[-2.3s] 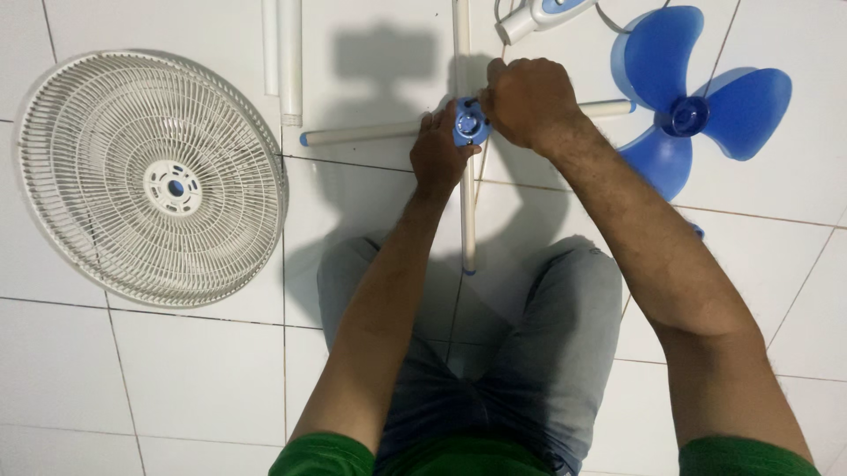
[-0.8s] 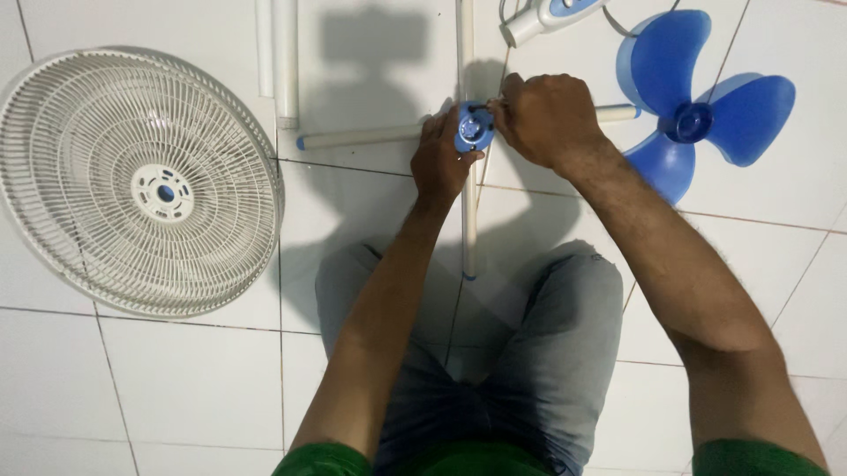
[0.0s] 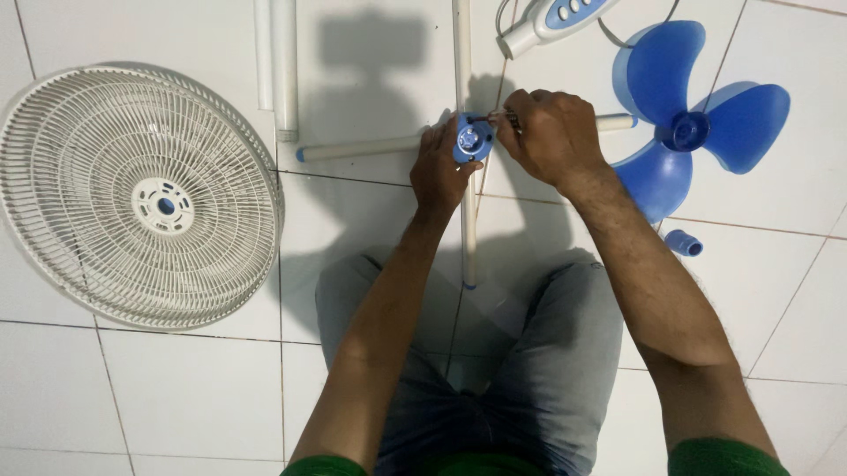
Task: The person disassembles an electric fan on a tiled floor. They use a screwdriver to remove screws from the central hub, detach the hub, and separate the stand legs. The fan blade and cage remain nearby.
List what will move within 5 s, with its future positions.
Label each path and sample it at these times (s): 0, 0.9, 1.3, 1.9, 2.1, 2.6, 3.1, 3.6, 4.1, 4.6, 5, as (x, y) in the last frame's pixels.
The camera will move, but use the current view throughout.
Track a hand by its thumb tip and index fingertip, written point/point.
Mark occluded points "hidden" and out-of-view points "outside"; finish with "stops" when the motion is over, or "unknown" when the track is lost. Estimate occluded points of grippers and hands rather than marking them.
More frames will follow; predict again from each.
right hand: (498, 120)/(515, 117) (479, 106)/(508, 104) (477, 116)/(494, 103) (494, 131)/(496, 120) (491, 125)/(506, 113) (486, 127)/(501, 109) (486, 132)/(491, 115) (478, 129)/(478, 112) (475, 134)/(471, 117) (470, 139)/(486, 106) (478, 131)/(486, 99)

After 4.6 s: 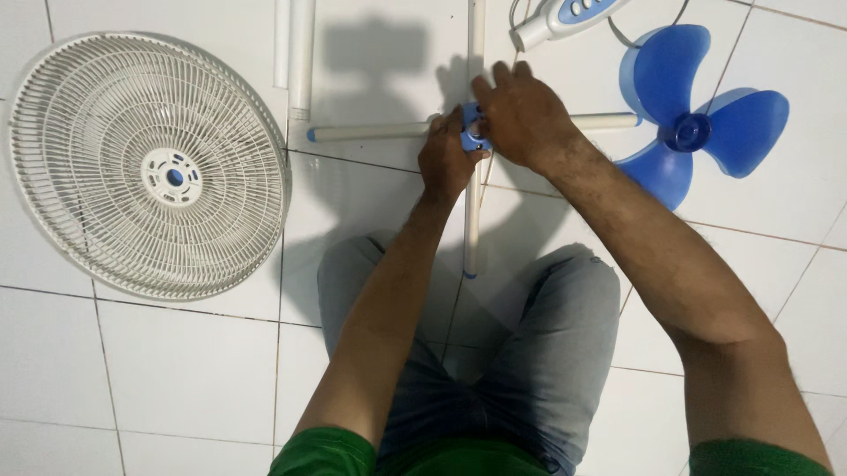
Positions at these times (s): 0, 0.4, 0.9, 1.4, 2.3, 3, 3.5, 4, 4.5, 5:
red-handled screwdriver: hidden hidden hidden hidden hidden (502, 123) (481, 123) (470, 126) hidden hidden
left hand: (488, 158)/(456, 106) (486, 158)/(455, 107) (487, 160)/(457, 107) (487, 158)/(457, 106) (489, 157)/(457, 105) (488, 156)/(458, 104) (490, 154)/(453, 104) (485, 138)/(456, 105) (488, 149)/(457, 104) (474, 128)/(458, 102)
right hand: (479, 124)/(496, 93) (487, 117)/(497, 86) (485, 105)/(513, 93) (497, 103)/(504, 85) (480, 108)/(496, 76) (512, 129)/(517, 112) (494, 132)/(498, 122) (484, 133)/(488, 122) (474, 113)/(503, 117) (467, 135)/(479, 124)

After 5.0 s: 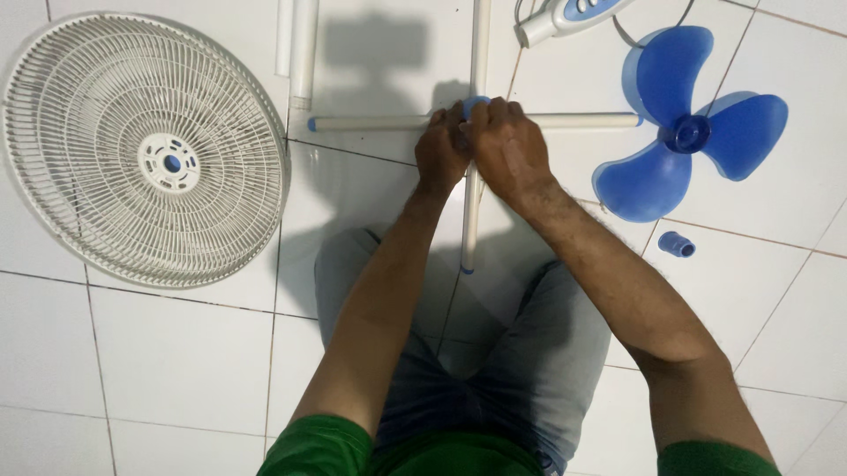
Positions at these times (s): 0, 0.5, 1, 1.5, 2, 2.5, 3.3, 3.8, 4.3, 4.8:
blue plastic stand hub: (474, 107) (470, 120) (467, 122) (464, 129) (460, 136) (457, 135) hidden hidden hidden hidden
left hand: (474, 125)/(460, 97) (482, 153)/(454, 100) (482, 148)/(456, 103) (476, 134)/(468, 115) (475, 149)/(455, 112) (472, 140)/(459, 118) (466, 141)/(456, 121) (466, 139)/(452, 121) (463, 133)/(454, 116) (460, 133)/(448, 123)
right hand: (470, 129)/(482, 119) (474, 113)/(500, 113) (466, 115)/(489, 113) (453, 131)/(461, 115) (471, 127)/(473, 111) (460, 134)/(458, 123) (461, 133)/(463, 114) (462, 132)/(458, 114) (455, 138)/(457, 105) (458, 128)/(463, 86)

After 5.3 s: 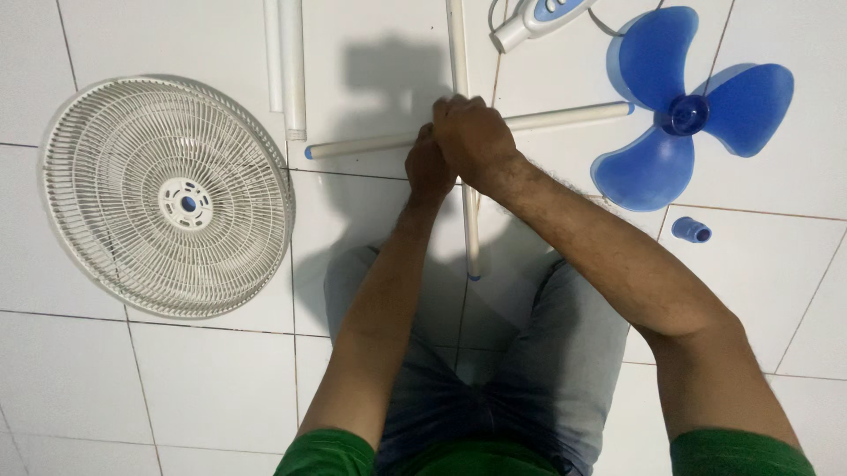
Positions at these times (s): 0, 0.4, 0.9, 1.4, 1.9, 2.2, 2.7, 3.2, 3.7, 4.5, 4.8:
blue plastic stand hub: hidden hidden hidden hidden hidden (447, 120) (460, 124) (460, 124) (473, 125) (544, 182) (543, 190)
red-handled screwdriver: hidden hidden hidden hidden hidden hidden (553, 179) (522, 180) (522, 182) hidden hidden
left hand: (462, 141)/(447, 128) (460, 141)/(443, 118) (461, 142)/(445, 125) (457, 140)/(444, 123) (459, 140)/(436, 118) (458, 142)/(434, 113) (480, 157)/(435, 95) (474, 140)/(441, 98) (485, 151)/(453, 94) (550, 213)/(536, 150) (500, 152)/(499, 140)
right hand: (457, 149)/(450, 109) (448, 133)/(452, 88) (448, 140)/(445, 113) (443, 144)/(435, 123) (444, 144)/(446, 123) (462, 144)/(452, 127) (556, 196)/(561, 179) (524, 207)/(528, 184) (526, 202)/(528, 185) (592, 161)/(536, 150) (586, 168)/(545, 154)

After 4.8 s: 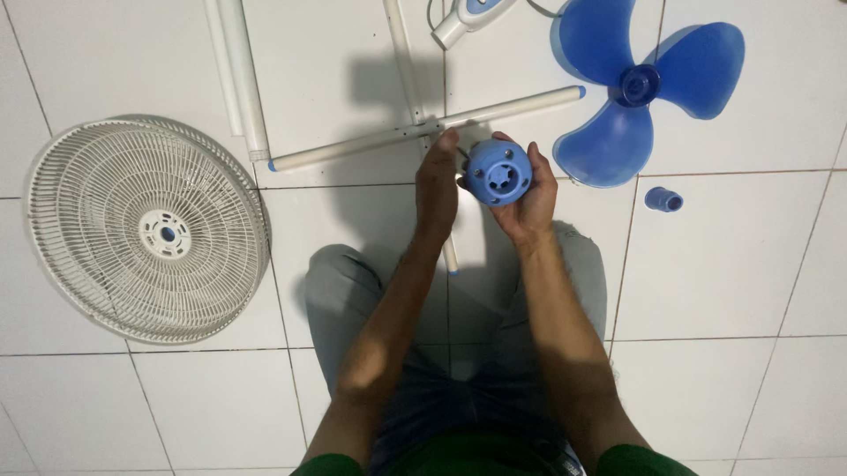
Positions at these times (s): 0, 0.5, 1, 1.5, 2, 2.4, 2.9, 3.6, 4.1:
blue plastic stand hub: (499, 172) (476, 176) (477, 180) (477, 182) (513, 168) (528, 164) (493, 165) (526, 51) (508, 27)
left hand: (450, 139)/(453, 127) (460, 141)/(490, 129) (456, 143)/(484, 131) (466, 148)/(494, 141) (454, 149)/(480, 143) (466, 160)/(481, 179) (453, 157)/(466, 174) (450, 94)/(461, 95) (455, 55)/(463, 48)
right hand: (538, 144)/(497, 136) (456, 180)/(488, 138) (446, 187)/(479, 150) (445, 190)/(479, 154) (511, 169)/(544, 135) (579, 150)/(542, 129) (508, 182)/(523, 137) (503, 74)/(551, 27) (488, 45)/(532, 11)

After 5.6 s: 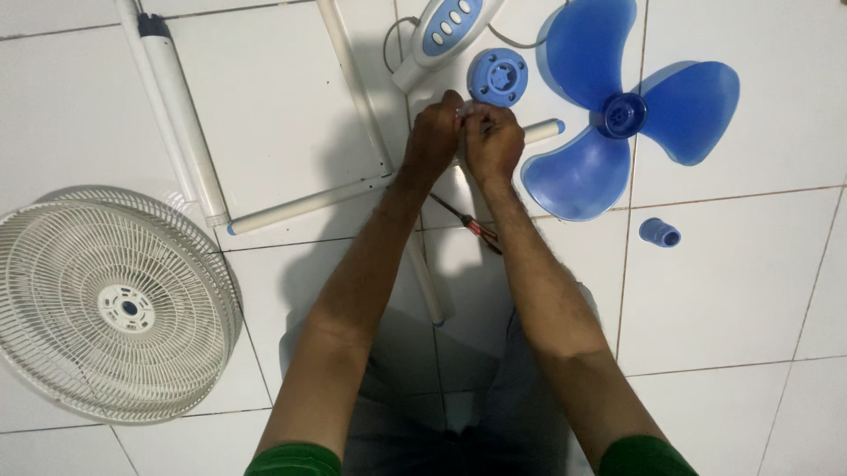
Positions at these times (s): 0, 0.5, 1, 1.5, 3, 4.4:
left hand: (460, 111)/(455, 104) (460, 114)/(464, 101) (461, 112)/(466, 102) (441, 110)/(454, 90) (449, 121)/(450, 99) (420, 209)/(404, 198)
right hand: (472, 111)/(473, 112) (472, 120)/(471, 119) (473, 124)/(474, 121) (482, 132)/(491, 130) (491, 121)/(495, 118) (494, 119)/(497, 114)

